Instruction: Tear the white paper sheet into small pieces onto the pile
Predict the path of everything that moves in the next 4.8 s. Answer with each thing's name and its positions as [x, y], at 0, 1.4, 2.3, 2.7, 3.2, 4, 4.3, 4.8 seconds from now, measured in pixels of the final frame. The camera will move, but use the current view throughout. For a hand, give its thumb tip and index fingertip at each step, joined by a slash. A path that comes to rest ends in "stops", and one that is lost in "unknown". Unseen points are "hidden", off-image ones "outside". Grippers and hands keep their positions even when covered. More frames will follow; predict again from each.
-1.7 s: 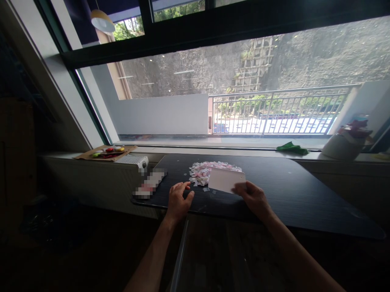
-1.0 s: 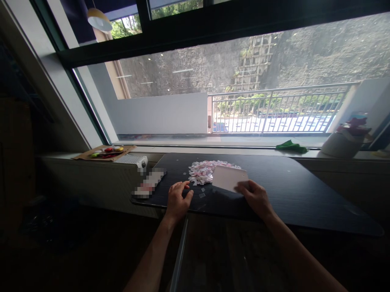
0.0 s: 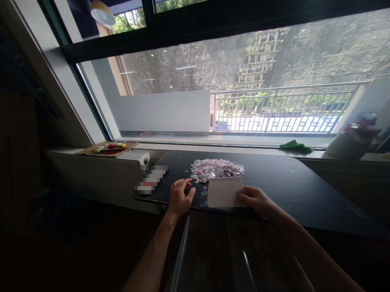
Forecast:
white plastic scraper card: [226, 192] [228, 194] [224, 191] [224, 188] [221, 184] [223, 183] [214, 180] [230, 182]
left hand: [192, 188]/[193, 180] [193, 188]/[193, 181] [192, 188]/[193, 180] [188, 183]/[190, 179] [180, 179]/[184, 176] stops
right hand: [235, 195]/[235, 197] [236, 197]/[236, 197] [232, 194]/[234, 195] [232, 193]/[233, 194] [229, 187]/[227, 188] [229, 186]/[232, 187] [222, 184]/[226, 185] [236, 188]/[238, 188]

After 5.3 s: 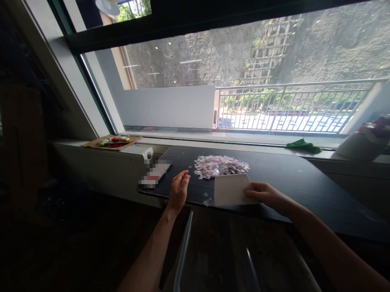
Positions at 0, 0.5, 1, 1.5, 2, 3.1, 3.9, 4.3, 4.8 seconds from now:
white plastic scraper card: [233, 190] [221, 183] [223, 187] [229, 192] [248, 166] [279, 187] [306, 198] [299, 202] [290, 205]
right hand: [243, 193]/[241, 192] [230, 187]/[231, 187] [231, 191]/[231, 189] [240, 191]/[238, 190] [260, 172]/[257, 172] [295, 192]/[291, 193] [326, 206]/[318, 205] [319, 211]/[313, 211] [312, 214]/[305, 213]

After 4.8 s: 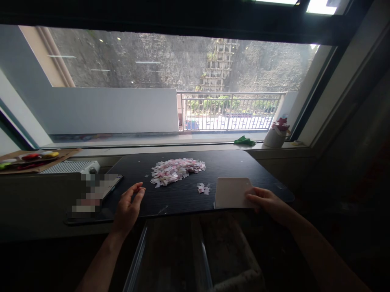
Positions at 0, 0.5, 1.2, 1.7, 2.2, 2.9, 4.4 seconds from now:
white plastic scraper card: [233, 192] [236, 193] [228, 182] [232, 187] [232, 184] [239, 185] [228, 190]
left hand: [143, 190]/[143, 184] [143, 190]/[143, 184] [143, 190]/[143, 184] [144, 190]/[143, 184] [187, 204]/[192, 198] [218, 211]/[217, 204] [164, 183]/[168, 181]
right hand: [246, 196]/[243, 196] [246, 195]/[246, 196] [240, 188]/[240, 190] [242, 189]/[242, 191] [241, 188]/[240, 189] [248, 189]/[246, 189] [239, 193]/[238, 193]

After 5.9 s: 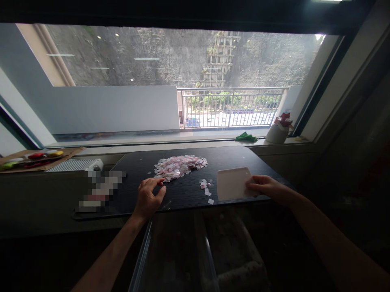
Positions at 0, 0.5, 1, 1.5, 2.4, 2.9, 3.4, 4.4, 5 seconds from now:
white plastic scraper card: [235, 183] [228, 181] [231, 188] [229, 178] [233, 185] [223, 172] [213, 179] [212, 189] [206, 178]
left hand: [164, 186]/[165, 181] [164, 186]/[165, 181] [164, 186]/[165, 181] [163, 186]/[165, 181] [163, 186]/[164, 180] [166, 189]/[169, 185] [171, 198]/[174, 194] stops
right hand: [244, 187]/[244, 186] [236, 185]/[237, 183] [240, 188]/[240, 187] [236, 181]/[238, 180] [242, 189]/[243, 188] [232, 177]/[233, 178] [224, 182]/[225, 184] [222, 193]/[221, 195] [216, 183]/[216, 185]

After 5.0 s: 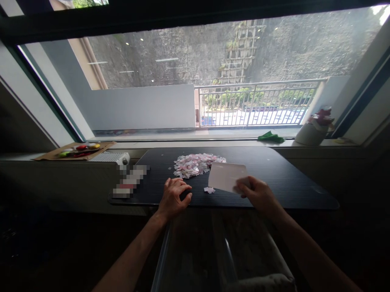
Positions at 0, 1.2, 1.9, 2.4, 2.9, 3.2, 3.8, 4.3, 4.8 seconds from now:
white plastic scraper card: [227, 178] [228, 182] [232, 191] [243, 186] [245, 192] [228, 189] [236, 187] stops
right hand: [238, 184]/[238, 186] [239, 191]/[238, 192] [247, 198]/[242, 195] [255, 195]/[254, 197] [254, 197]/[252, 197] [239, 194]/[236, 194] [245, 191]/[243, 192] stops

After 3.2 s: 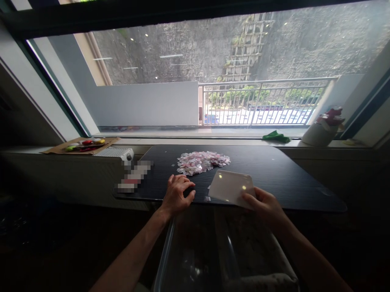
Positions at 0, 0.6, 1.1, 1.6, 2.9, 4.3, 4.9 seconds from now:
white plastic scraper card: [232, 187] [239, 186] [239, 187] [239, 187] [216, 177] [210, 174] [225, 174]
left hand: [193, 192]/[195, 188] [206, 205]/[210, 201] [195, 185]/[200, 185] [195, 188]/[198, 188] [174, 182]/[178, 177] stops
right hand: [243, 193]/[240, 193] [248, 191]/[246, 191] [249, 191]/[245, 190] [249, 191]/[245, 191] [224, 181]/[225, 182] [220, 177]/[220, 176] [233, 177]/[233, 177]

